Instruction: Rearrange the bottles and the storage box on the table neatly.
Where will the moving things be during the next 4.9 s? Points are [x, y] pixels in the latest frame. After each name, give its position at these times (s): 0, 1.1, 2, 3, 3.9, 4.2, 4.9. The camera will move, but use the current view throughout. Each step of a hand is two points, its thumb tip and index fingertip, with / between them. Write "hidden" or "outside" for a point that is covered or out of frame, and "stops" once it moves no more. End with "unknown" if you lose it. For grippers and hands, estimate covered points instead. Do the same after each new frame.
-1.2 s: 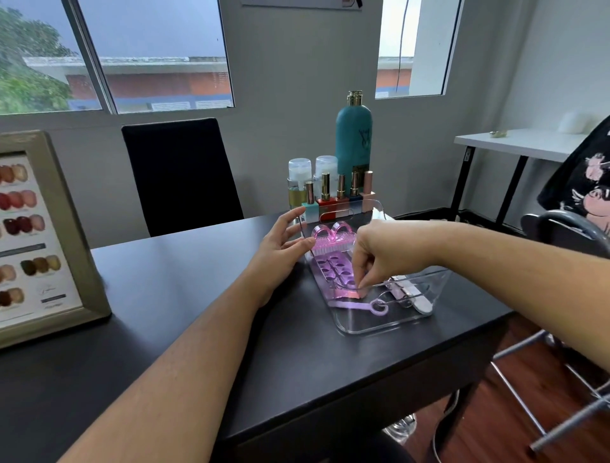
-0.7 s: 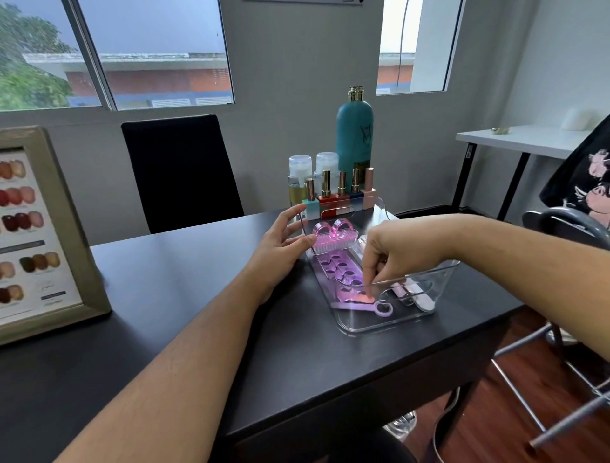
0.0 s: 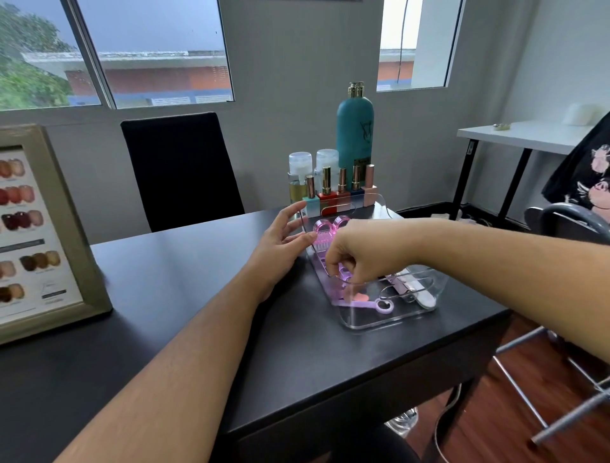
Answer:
right hand: [342, 289]/[337, 285] [347, 300]/[351, 291] [335, 282]/[333, 278] [357, 306]/[359, 291] [366, 271]/[353, 256] [357, 265]/[345, 248] [366, 252]/[373, 241]

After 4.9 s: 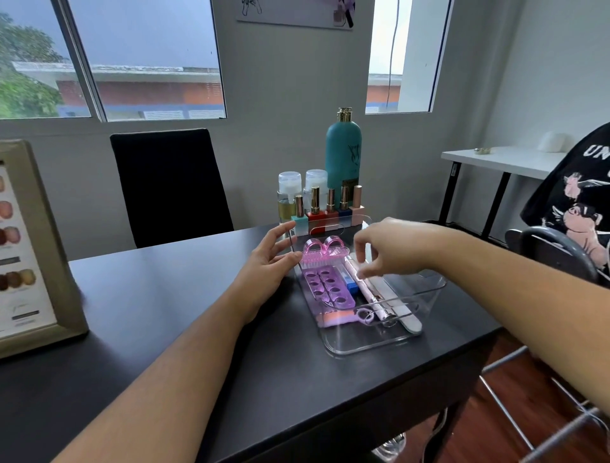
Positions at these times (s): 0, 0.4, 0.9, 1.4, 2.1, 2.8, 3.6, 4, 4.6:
clear plastic storage box: [363, 289] [363, 289] [363, 289] [363, 289] [363, 289] [363, 289] [363, 289] [363, 283] [364, 249]
small blue block: [352, 287] [352, 287] [352, 287] [352, 287] [351, 283] [351, 281] [371, 290] stops
left hand: [302, 250]/[297, 218] [302, 250]/[298, 219] [302, 249]/[297, 219] [303, 248]/[297, 218] [304, 249]/[298, 219] [303, 249]/[299, 218] [352, 345]/[314, 265] [354, 322]/[318, 269] [364, 270]/[330, 238]
right hand: [352, 273]/[359, 263] [354, 280]/[362, 271] [378, 296]/[358, 272] [368, 275]/[361, 264] [346, 285]/[335, 272] [348, 289]/[337, 275] [413, 334]/[406, 245] [412, 318]/[401, 255] [402, 264]/[400, 232]

